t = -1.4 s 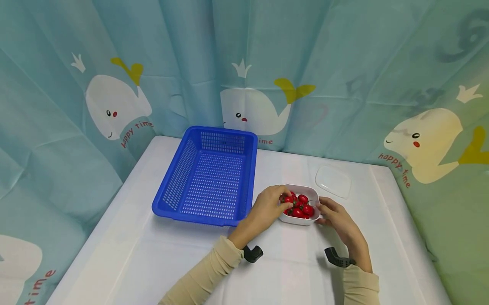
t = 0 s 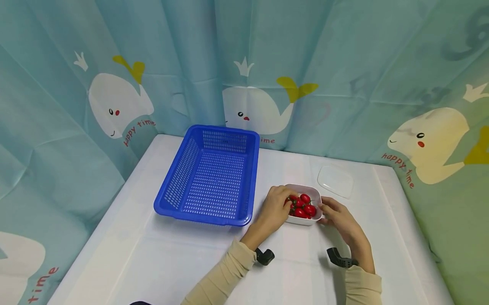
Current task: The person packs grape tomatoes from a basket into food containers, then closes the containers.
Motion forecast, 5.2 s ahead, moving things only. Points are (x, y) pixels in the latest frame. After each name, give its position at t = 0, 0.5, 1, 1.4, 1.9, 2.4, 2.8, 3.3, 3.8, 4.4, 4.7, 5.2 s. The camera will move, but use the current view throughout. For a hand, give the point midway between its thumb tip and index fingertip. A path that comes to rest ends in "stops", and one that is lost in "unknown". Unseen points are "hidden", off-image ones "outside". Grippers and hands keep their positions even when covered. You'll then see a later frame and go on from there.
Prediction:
translucent plastic lid: (335, 180) (335, 180) (335, 180) (335, 180) (335, 180) (335, 180) (335, 180) (335, 180) (335, 182) (331, 181) (323, 177) (311, 169)
left hand: (294, 199) (284, 186) (285, 186) (285, 187) (285, 187) (284, 188) (285, 185) (287, 182) (286, 182) (285, 181) (284, 180) (280, 174)
right hand: (318, 202) (319, 204) (321, 209) (321, 208) (322, 203) (345, 188) (356, 186) (357, 188) (357, 193) (353, 183) (344, 181) (330, 172)

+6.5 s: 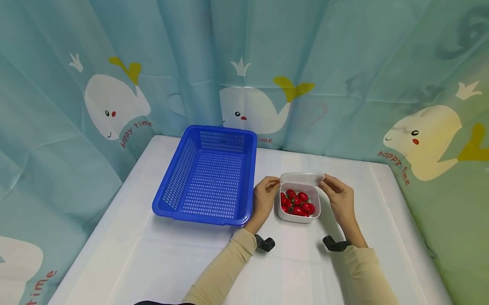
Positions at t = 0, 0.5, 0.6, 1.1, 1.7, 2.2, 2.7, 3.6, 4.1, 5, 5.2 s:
translucent plastic lid: (302, 178) (302, 186) (303, 188) (302, 197) (300, 199) stops
left hand: (280, 181) (281, 181) (281, 182) (282, 185) (280, 187) (283, 183) (287, 182) stops
right hand: (320, 180) (321, 188) (321, 190) (321, 200) (323, 203) (325, 191) (316, 188) (315, 189) (310, 187) stops

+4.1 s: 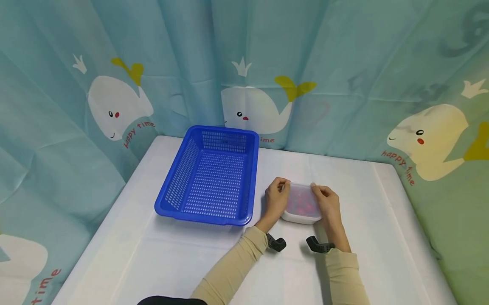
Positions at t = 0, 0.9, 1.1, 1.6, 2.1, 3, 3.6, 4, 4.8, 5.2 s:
left hand: (290, 182) (292, 181) (291, 180) (286, 181) (285, 188) (283, 195) (282, 200) (283, 201) (286, 202) (288, 203)
right hand: (313, 187) (310, 187) (310, 188) (322, 189) (320, 192) (322, 201) (323, 207) (321, 209) (317, 210) (314, 210)

